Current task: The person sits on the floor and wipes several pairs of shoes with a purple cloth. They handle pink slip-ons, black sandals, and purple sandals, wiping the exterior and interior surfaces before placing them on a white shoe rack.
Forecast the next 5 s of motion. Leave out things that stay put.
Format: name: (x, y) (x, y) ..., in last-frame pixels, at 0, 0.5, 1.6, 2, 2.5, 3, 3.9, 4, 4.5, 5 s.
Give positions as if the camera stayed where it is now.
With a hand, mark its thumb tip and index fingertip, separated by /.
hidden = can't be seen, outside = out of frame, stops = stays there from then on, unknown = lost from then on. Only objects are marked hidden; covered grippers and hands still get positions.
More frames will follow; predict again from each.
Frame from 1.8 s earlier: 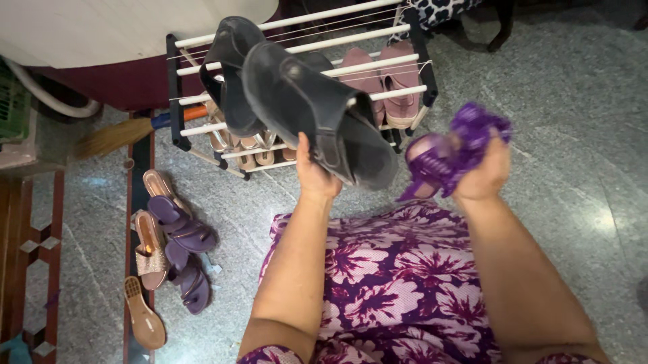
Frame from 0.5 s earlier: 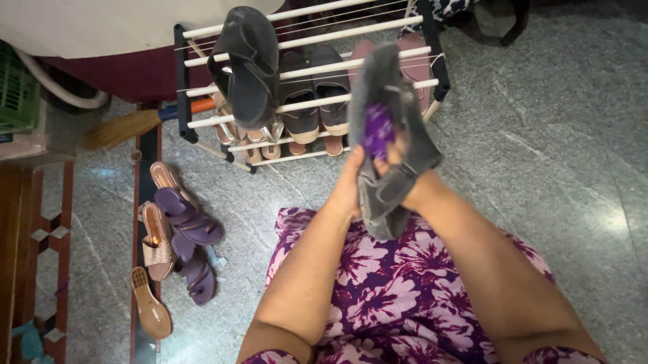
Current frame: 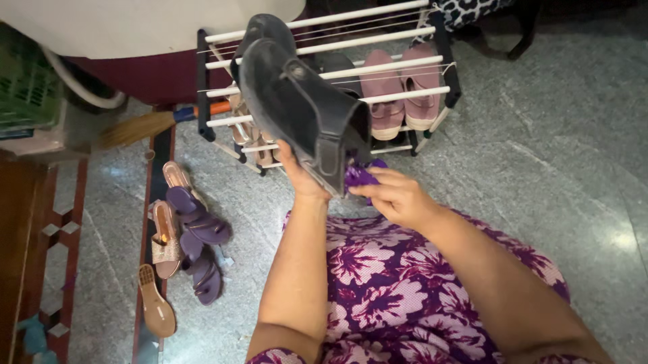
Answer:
black sandal: (302, 113) (261, 134) (211, 79) (206, 77) (225, 111) stops
black sandal: (265, 32) (265, 32) (265, 32) (265, 32) (253, 67) (274, 103) stops
purple cloth: (362, 176) (363, 200) (248, 154) (288, 111) (298, 113) (300, 113) (232, 255) (236, 250) (230, 255) (230, 253)
left hand: (277, 141)/(307, 116) (220, 148)/(251, 118) (211, 148)/(208, 137) (218, 146)/(216, 136) (220, 136)/(213, 128) (214, 135)/(207, 125) (184, 300)/(180, 297) (199, 299)/(198, 297) (209, 268)/(213, 274) (189, 266)/(203, 261)
right hand: (373, 196)/(359, 190) (346, 170)/(341, 160) (231, 118)/(250, 112) (276, 105)/(299, 81) (276, 92)/(287, 66) (292, 85)/(302, 77) (241, 255)/(233, 229) (241, 252)/(238, 228) (234, 255)/(228, 234) (234, 251)/(230, 232)

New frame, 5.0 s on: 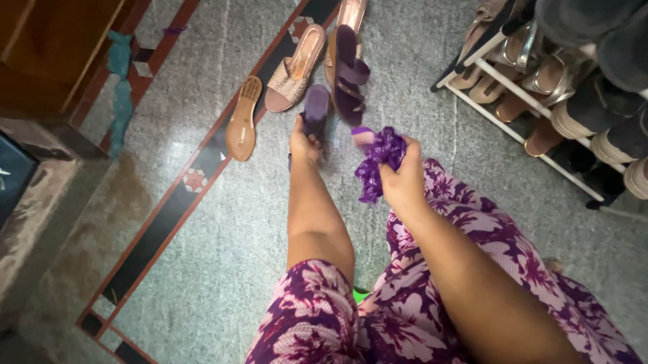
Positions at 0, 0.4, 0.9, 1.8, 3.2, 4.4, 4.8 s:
purple cloth: (379, 160) (388, 151) (491, 216) outside outside outside outside
purple sandal: (310, 123) (303, 150) (483, 236) outside outside outside outside
left hand: (295, 115)/(306, 120) (297, 181)/(295, 157) (487, 290)/(514, 268) outside outside outside outside
right hand: (383, 161)/(399, 139) (402, 151)/(407, 128) (491, 212)/(482, 176) outside outside outside outside

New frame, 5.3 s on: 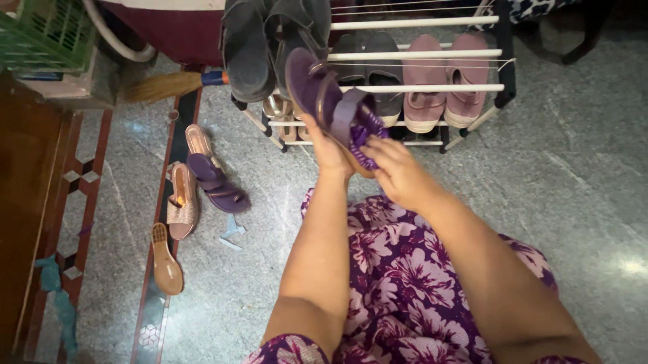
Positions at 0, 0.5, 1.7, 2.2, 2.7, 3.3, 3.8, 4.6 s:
purple cloth: (367, 140) (410, 97) (389, 144) (409, 110) (417, 143) (399, 161) (440, 130) (450, 127)
purple sandal: (332, 111) (413, 136) (360, 102) (402, 120) (397, 118) (387, 108) (378, 114) (415, 131)
left hand: (302, 115)/(332, 95) (382, 124)/(421, 121) (331, 112)/(362, 93) (368, 117)/(405, 107) (365, 115)/(402, 104) (351, 111)/(390, 102) (355, 105)/(361, 87) (393, 118)/(424, 117)
right hand: (378, 171)/(364, 148) (403, 142)/(397, 109) (394, 170)/(389, 146) (414, 149)/(411, 131) (420, 148)/(417, 135) (411, 161)/(404, 147) (454, 135)/(454, 121) (457, 138)/(456, 119)

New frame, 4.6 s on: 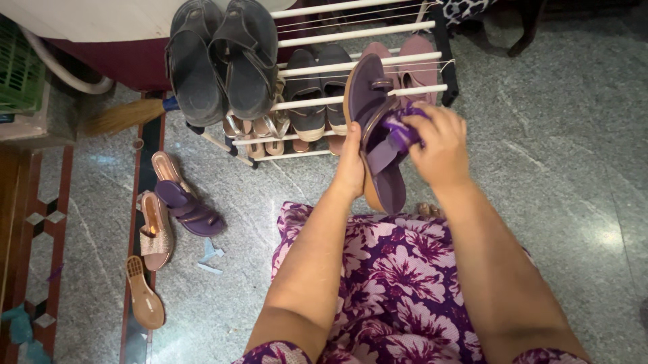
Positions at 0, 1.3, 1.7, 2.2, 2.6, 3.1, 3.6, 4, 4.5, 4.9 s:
purple cloth: (405, 127) (391, 150) (417, 121) (430, 115) (460, 108) (423, 121) (445, 120) (439, 135) (399, 138) (407, 137)
purple sandal: (376, 133) (382, 145) (386, 144) (383, 143) (387, 151) (394, 163) (393, 159) (386, 150) (393, 174) (393, 180)
left hand: (353, 124)/(383, 119) (368, 129)/(385, 129) (363, 128)/(388, 126) (347, 126)/(386, 129) (361, 129)/(391, 134) (384, 142)/(399, 139) (364, 131)/(398, 141) (348, 123)/(391, 127) (382, 138)/(406, 150) (389, 143)/(409, 151)
right hand: (413, 137)/(408, 119) (402, 158)/(383, 146) (416, 136)/(411, 117) (415, 126)/(417, 114) (455, 108)/(477, 94) (427, 138)/(422, 124) (436, 129)/(443, 118) (436, 136)/(437, 121) (406, 151)/(410, 141) (414, 136)/(413, 128)

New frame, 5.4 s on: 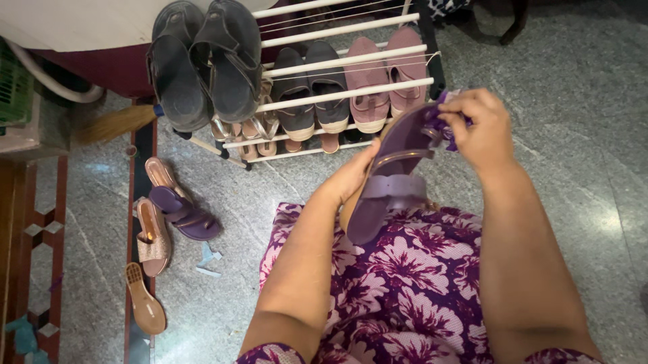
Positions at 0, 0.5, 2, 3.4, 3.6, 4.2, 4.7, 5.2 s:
purple cloth: (446, 119) (440, 122) (478, 107) (393, 163) (400, 153) (449, 115) (383, 118) (369, 159)
purple sandal: (390, 172) (387, 172) (382, 158) (350, 119) (357, 111) (369, 147) (388, 153) (321, 111)
left hand: (377, 140)/(396, 152) (373, 139)/(392, 148) (351, 130)/(384, 140) (343, 127)/(331, 110) (340, 124)/(334, 103) (359, 124)/(364, 116) (373, 138)/(385, 129) (292, 122)/(310, 103)
right hand: (444, 115)/(445, 108) (439, 125)/(440, 118) (486, 115)/(498, 82) (375, 160)/(388, 125) (377, 168)/(389, 142) (458, 101)/(462, 87) (384, 147)/(376, 116) (393, 181)/(365, 169)

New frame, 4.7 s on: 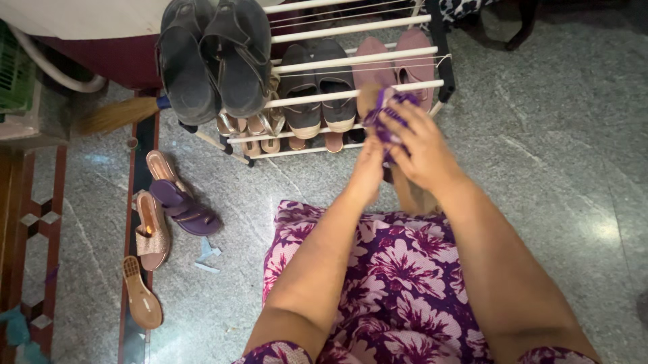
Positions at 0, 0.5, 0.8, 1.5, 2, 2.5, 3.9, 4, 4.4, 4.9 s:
purple cloth: (391, 116) (374, 157) (410, 156) (391, 167) (342, 126) (328, 118) (233, 249) (234, 251) (255, 268) (244, 250)
purple sandal: (393, 152) (326, 108) (327, 115) (344, 102) (320, 54) (309, 46) (325, 79) stops
purple sandal: (185, 207) (185, 207) (185, 207) (185, 207) (185, 207) (185, 207) (185, 207) (185, 207) (189, 194) (201, 213)
left hand: (378, 136)/(390, 128) (297, 118)/(316, 100) (284, 118)/(300, 97) (304, 115)/(299, 94) (275, 123)/(272, 114) (302, 108)/(296, 98) (204, 226)/(200, 221) (207, 218)/(202, 211) (209, 202)/(201, 188) (201, 213)/(189, 212)
right hand: (391, 146)/(383, 114) (398, 180)/(371, 167) (418, 157)/(416, 142) (385, 144)/(394, 136) (353, 87)/(343, 102) (330, 77)/(328, 100) (235, 248)/(239, 237) (235, 248)/(239, 240) (241, 250)/(240, 243) (239, 236)/(241, 232)

